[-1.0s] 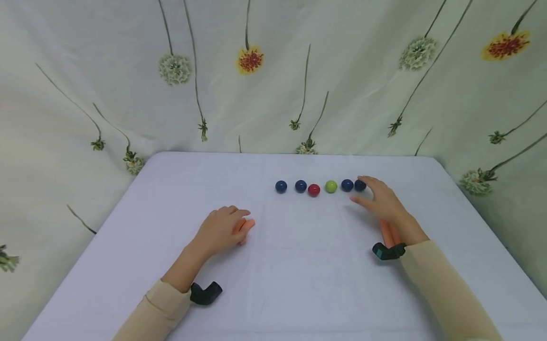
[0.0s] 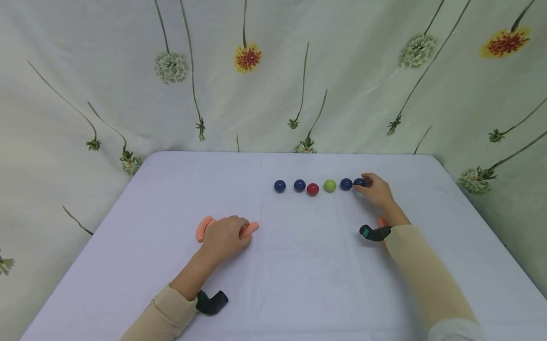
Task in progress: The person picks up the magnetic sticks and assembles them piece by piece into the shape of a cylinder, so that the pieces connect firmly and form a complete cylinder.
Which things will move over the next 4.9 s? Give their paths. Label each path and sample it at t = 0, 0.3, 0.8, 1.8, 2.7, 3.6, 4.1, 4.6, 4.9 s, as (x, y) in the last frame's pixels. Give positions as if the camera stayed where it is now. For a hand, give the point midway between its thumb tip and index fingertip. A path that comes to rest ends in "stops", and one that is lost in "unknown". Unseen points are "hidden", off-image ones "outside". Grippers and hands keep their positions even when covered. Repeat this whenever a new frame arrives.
dark blue magnetic ball: (360, 184) (359, 183) (360, 184) (361, 185) (341, 195) (319, 200) (313, 204) stops
curved peach magnetic stick: (249, 230) (250, 231) (251, 231) (264, 217) (279, 209) (292, 207) (295, 210) stops
left hand: (234, 234) (235, 236) (237, 235) (252, 219) (270, 210) (283, 209) (285, 210) stops
right hand: (348, 181) (348, 182) (348, 182) (349, 183) (328, 193) (306, 199) (301, 203) stops

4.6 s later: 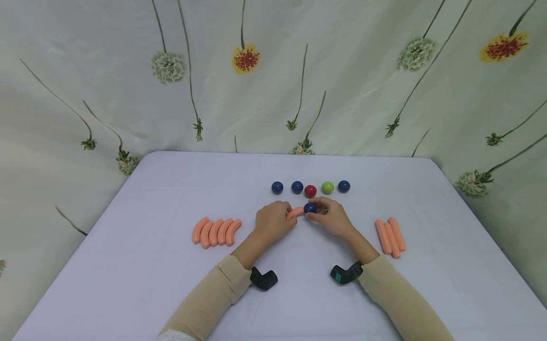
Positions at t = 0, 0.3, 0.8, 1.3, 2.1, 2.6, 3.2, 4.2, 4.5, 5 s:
dark blue magnetic ball: (310, 208) (310, 209) (310, 210) (308, 213) (305, 218) stops
curved peach magnetic stick: (293, 213) (293, 213) (293, 214) (291, 212) (298, 205) stops
left hand: (283, 215) (283, 215) (282, 215) (278, 210) (286, 210) (288, 210) (288, 210) (276, 215) (261, 219) (232, 221)
right hand: (297, 207) (297, 208) (297, 208) (297, 209) (293, 218) stops

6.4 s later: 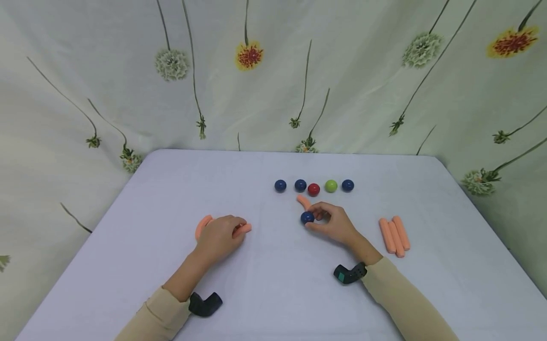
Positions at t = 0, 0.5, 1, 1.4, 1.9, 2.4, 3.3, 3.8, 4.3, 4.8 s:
curved peach magnetic stick: (305, 202) (305, 202) (305, 202) (305, 201) (306, 202) (305, 202) (304, 202) (303, 202) (299, 204) (289, 212)
curved peach magnetic stick: (242, 230) (244, 227) (255, 235) (268, 234) (278, 231) (287, 226) (293, 229) (295, 229) (298, 232) (303, 244)
left hand: (237, 228) (240, 222) (250, 230) (260, 227) (269, 223) (276, 224) (283, 226) (286, 226) (288, 230) (291, 236)

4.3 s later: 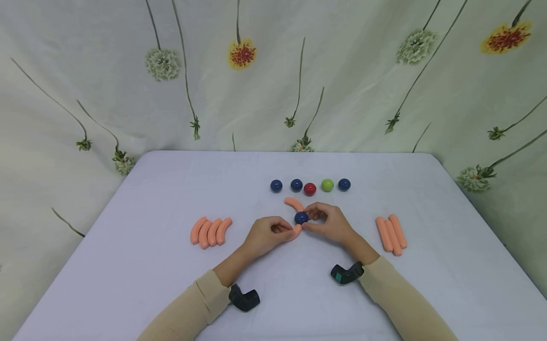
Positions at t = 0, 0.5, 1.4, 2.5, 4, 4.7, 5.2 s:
dark blue magnetic ball: (301, 218) (300, 222) (297, 219) (294, 221) (289, 225) (286, 223) (286, 222)
curved peach magnetic stick: (295, 204) (284, 212) (279, 220) (280, 236) (293, 248) (296, 244) (297, 243)
curved peach magnetic stick: (294, 232) (299, 245) (312, 239) (311, 223) (305, 215) (297, 209) (296, 208)
left hand: (284, 231) (287, 237) (273, 218) (274, 226) (281, 222) stops
right hand: (293, 218) (288, 222) (289, 220) (290, 220) (304, 202) (331, 183) (340, 178)

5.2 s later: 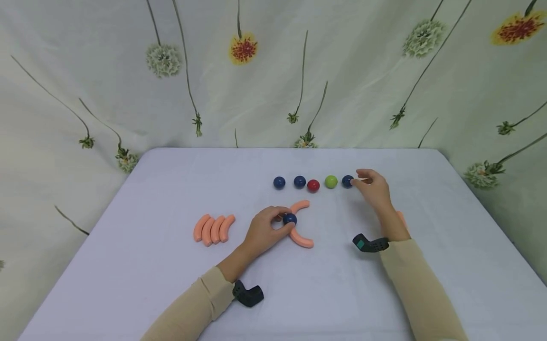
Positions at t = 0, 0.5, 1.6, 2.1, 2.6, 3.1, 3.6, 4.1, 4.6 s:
dark blue magnetic ball: (289, 220) (290, 220) (289, 220) (288, 221) (289, 220) (288, 221) (288, 221) (289, 221) (298, 234)
curved peach magnetic stick: (300, 241) (300, 241) (299, 241) (299, 241) (299, 241) (299, 241) (298, 241) (299, 242) (318, 246)
dark blue magnetic ball: (348, 181) (348, 181) (336, 191) (323, 197) (316, 203) (316, 205) (315, 205) (315, 206) (307, 206)
left hand: (282, 218) (282, 219) (281, 219) (281, 219) (281, 219) (281, 219) (281, 219) (281, 220) (286, 228)
right hand: (344, 175) (338, 178) (325, 190) (311, 197) (306, 203) stops

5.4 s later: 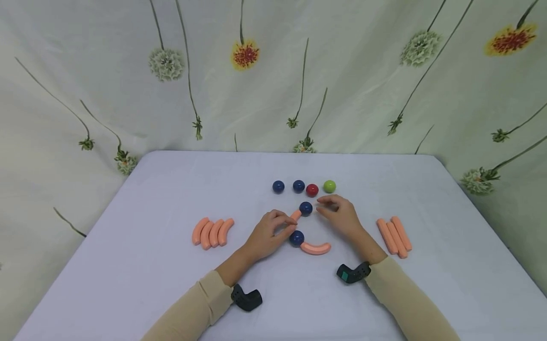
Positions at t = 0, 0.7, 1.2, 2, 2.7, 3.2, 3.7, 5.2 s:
lime green magnetic ball: (329, 187) (329, 187) (329, 186) (329, 186) (325, 195) (324, 206) (327, 217) (329, 232)
right hand: (307, 204) (320, 183) (318, 185) (318, 186) (314, 195) (312, 206) (315, 217) (317, 232)

